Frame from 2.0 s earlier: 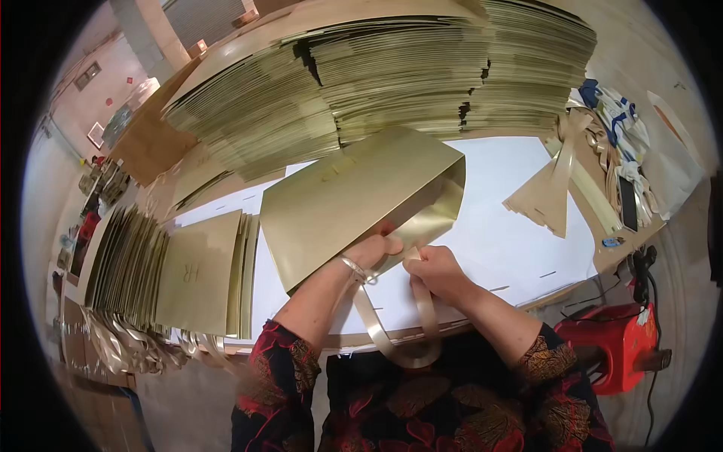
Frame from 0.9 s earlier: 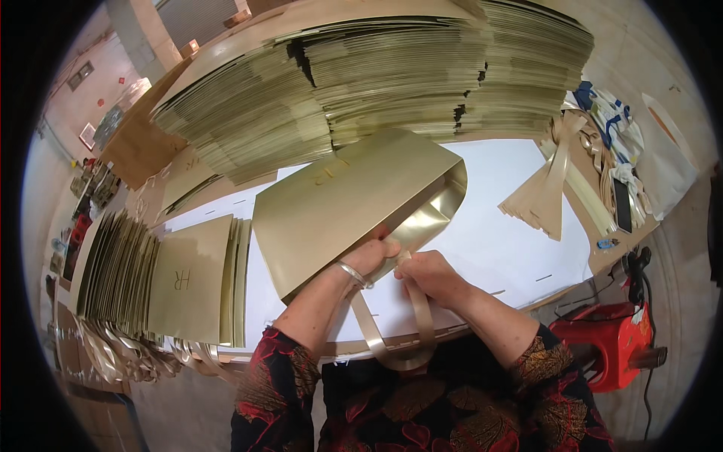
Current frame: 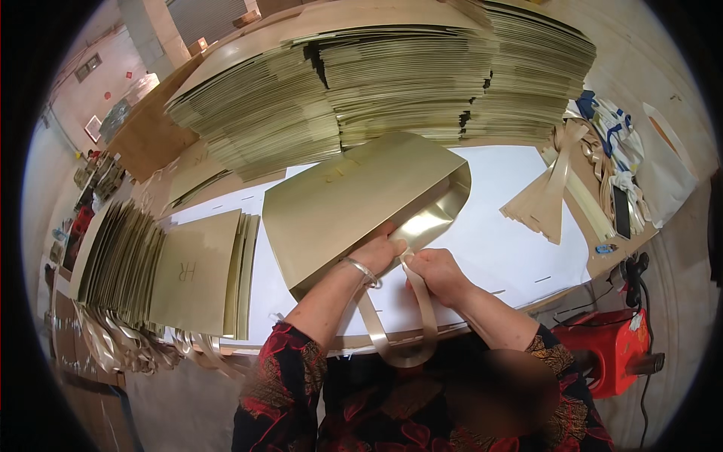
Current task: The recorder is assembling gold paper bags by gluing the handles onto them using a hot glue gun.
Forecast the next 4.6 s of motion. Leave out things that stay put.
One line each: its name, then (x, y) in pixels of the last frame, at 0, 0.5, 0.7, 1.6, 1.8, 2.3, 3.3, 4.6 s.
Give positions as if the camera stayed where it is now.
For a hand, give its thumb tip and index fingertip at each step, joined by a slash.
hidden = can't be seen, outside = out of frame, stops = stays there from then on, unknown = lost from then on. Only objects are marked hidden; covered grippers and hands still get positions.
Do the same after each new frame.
gold paper bag: (365, 207) (355, 215) (354, 211) (361, 220) (366, 219) (364, 215) (359, 216) (360, 221)
black and red hot glue gun: (634, 273) (634, 273) (634, 273) (634, 273) (634, 273) (634, 281) (474, 282) (422, 291)
left hand: (405, 246)/(401, 234) (399, 253)/(389, 237) (368, 253)/(356, 243) (342, 321)/(343, 309) (371, 313)/(379, 296) (409, 284)/(415, 268) (398, 264)/(400, 257) (358, 333)/(362, 318)
right hand: (405, 257)/(409, 275) (419, 255)/(428, 255) (406, 242)/(406, 236) (444, 281)/(449, 277) (439, 272)/(438, 260) (635, 256)/(644, 265) (474, 319)/(473, 295) (435, 334)/(429, 314)

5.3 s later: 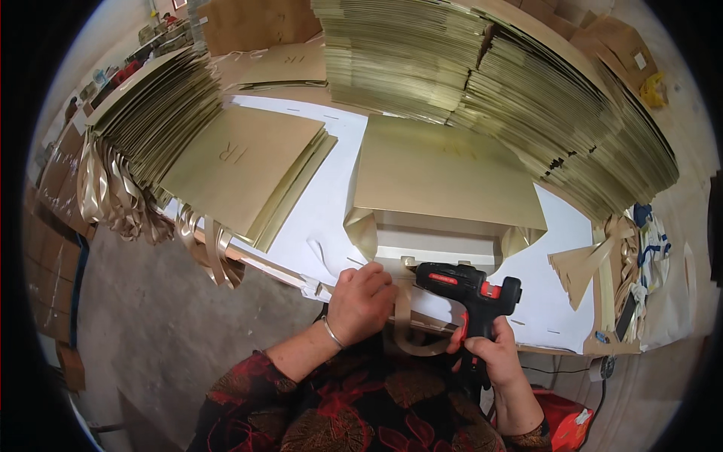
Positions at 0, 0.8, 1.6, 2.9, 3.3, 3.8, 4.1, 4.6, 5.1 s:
gold paper bag: (443, 194) (442, 191) (446, 194) (442, 189) (449, 188) (433, 187) (435, 191) (439, 202) (433, 219)
champagne satin ribbon handle: (420, 349) (420, 349) (420, 349) (410, 348) (417, 352) (411, 354) (412, 347) (392, 341) (377, 328)
black and red hot glue gun: (472, 294) (490, 267) (477, 273) (619, 371) (610, 372) stops
left hand: (387, 300)/(396, 291) (390, 301)/(395, 296) (382, 283)/(392, 278) (403, 223)/(414, 205) (472, 280)/(493, 243) (411, 275)/(413, 239) (409, 287)/(407, 242) (415, 304)/(420, 266) (373, 322)/(370, 261)
right hand: (468, 343)/(469, 314) (474, 314)/(487, 284) (464, 318)/(480, 281) (608, 377)/(615, 373) (582, 318)/(593, 311) (500, 255)/(505, 253) (501, 262)/(504, 257) (509, 277)/(510, 272) (486, 300)/(497, 293)

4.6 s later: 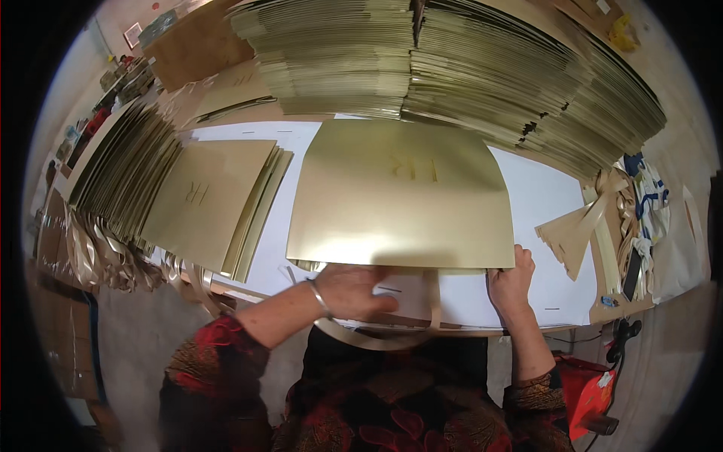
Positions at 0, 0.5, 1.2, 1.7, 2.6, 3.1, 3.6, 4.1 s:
gold paper bag: (402, 197) (394, 218) (290, 186) (386, 178) (475, 230) (475, 230) (438, 213) (437, 204)
champagne satin ribbon handle: (384, 344) (364, 336) (330, 215) (301, 79) (417, 36) (414, 155) (399, 143) (409, 134)
champagne satin ribbon handle: hidden hidden (585, 224) (591, 245) (520, 296) (512, 308) (491, 315) (481, 314)
left hand: (395, 307)/(396, 265) (351, 335)/(339, 273) (250, 287)/(259, 262) (342, 252)/(352, 220) (379, 81)/(399, 86) (421, 346)/(425, 326) (406, 267)/(401, 254) (416, 255)/(410, 243)
right hand: (495, 258)/(495, 253) (473, 286)/(484, 278) (564, 241)/(563, 234) (551, 242)/(542, 245) (422, 316)/(416, 318) (442, 302)/(435, 303) (420, 296)/(416, 289) (420, 284)/(410, 283)

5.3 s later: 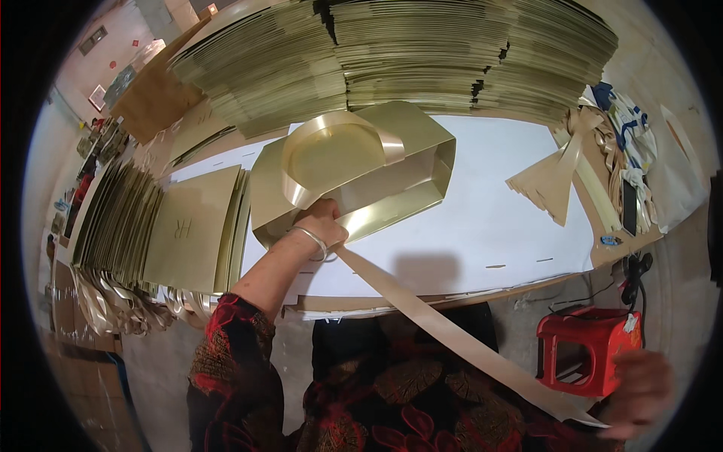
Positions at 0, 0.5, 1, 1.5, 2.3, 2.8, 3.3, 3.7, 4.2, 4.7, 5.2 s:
gold paper bag: (355, 175) (345, 177) (355, 173) (366, 169) (365, 170) (365, 170) (366, 171) (360, 169) (346, 181) (353, 190) (346, 193)
champagne satin ribbon handle: (322, 121) (314, 126) (296, 149) (306, 140) (307, 141) (306, 142) (306, 145) (303, 143) (342, 248) (358, 319) (354, 123)
champagne satin ribbon handle: (463, 342) (394, 346) (390, 334) (398, 332) (402, 331) (400, 335) (402, 334) stops
left hand: (338, 239)/(328, 226) (378, 216)/(379, 186) (390, 212)/(387, 200) (402, 210)/(395, 211) (405, 210)/(399, 207) (402, 211)/(396, 202) (399, 209)/(397, 201) (371, 219)/(364, 203) (321, 263)/(322, 248) (329, 301)/(336, 278) (359, 298)/(348, 296)
right hand: (586, 424)/(594, 402) (447, 234)/(444, 235) (408, 240)/(417, 250) (407, 230)/(412, 241) (401, 225)/(410, 244) (408, 234)/(424, 254) (406, 238)/(423, 257) (399, 212)/(401, 189) (417, 223)/(411, 218) (418, 258)/(412, 253) (354, 89)/(369, 100)

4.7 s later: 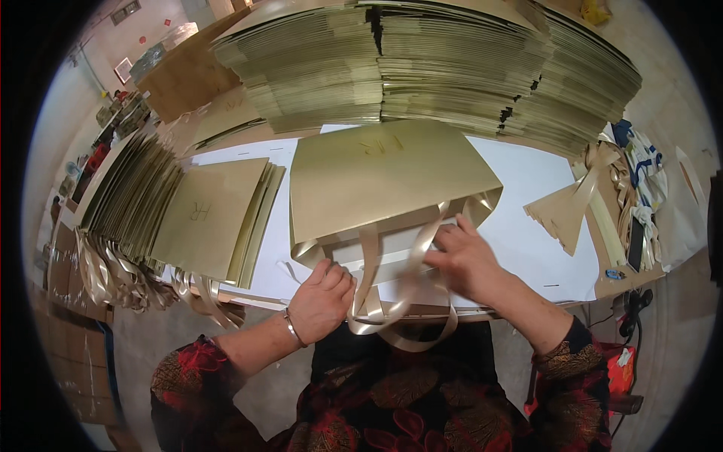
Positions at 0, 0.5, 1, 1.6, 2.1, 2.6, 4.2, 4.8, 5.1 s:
champagne satin ribbon handle: (373, 323) (397, 134) (355, 134) stops
black and red hot glue gun: (634, 308) (634, 308) (634, 308) (634, 308) (634, 308) (634, 308) (591, 275) (495, 279) (497, 271)
translucent glue stick: hidden hidden hidden (601, 223) (606, 271) (686, 317) (663, 311) (616, 277) (618, 276)
left hand: (345, 302)/(356, 280) (375, 303)/(364, 300) (394, 276)/(392, 274) (401, 268)/(409, 262) (406, 267)/(412, 262) (407, 264)/(409, 260) (413, 265)/(417, 264) (416, 262)/(427, 255) (416, 270)/(425, 260)
right hand: (439, 272)/(433, 266) (400, 101)/(413, 113) (424, 277)/(427, 279) (599, 244)/(599, 243) (609, 290)/(609, 290) (669, 303)/(672, 303) (584, 328)/(586, 289) (491, 321)/(495, 295) (492, 317)/(497, 290)

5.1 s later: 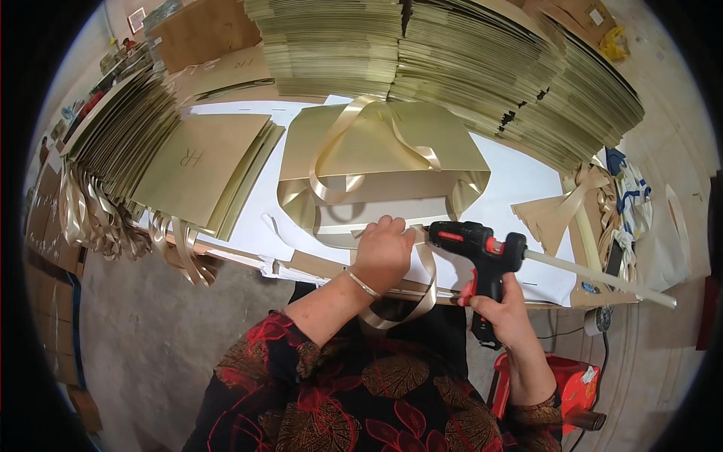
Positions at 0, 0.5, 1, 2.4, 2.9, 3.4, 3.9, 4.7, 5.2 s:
champagne satin ribbon handle: (364, 99) (364, 99) (355, 193) (323, 126) (385, 114) (349, 116) stops
black and red hot glue gun: (483, 254) (453, 260) (423, 257) (425, 253) (425, 248) (408, 259) (412, 275) (401, 241) (385, 231)
translucent glue stick: (599, 277) (581, 273) (554, 260) (556, 241) (567, 232) (557, 275) (554, 311) (530, 269) (520, 255)
left hand: (401, 245)/(411, 238) (340, 271)/(354, 257) (343, 240)/(346, 195) (327, 206)/(344, 179) (355, 119)/(340, 128) (416, 284)/(428, 292) (418, 310)/(430, 312) (314, 202)/(326, 181) (301, 173)/(318, 149)
right hand: (473, 300)/(479, 275) (449, 312)/(453, 284) (419, 303)/(423, 277) (428, 307)/(428, 276) (422, 304)/(426, 275) (447, 297)/(468, 252) (461, 300)/(489, 268) (404, 291)/(397, 258) (381, 280)/(376, 266)

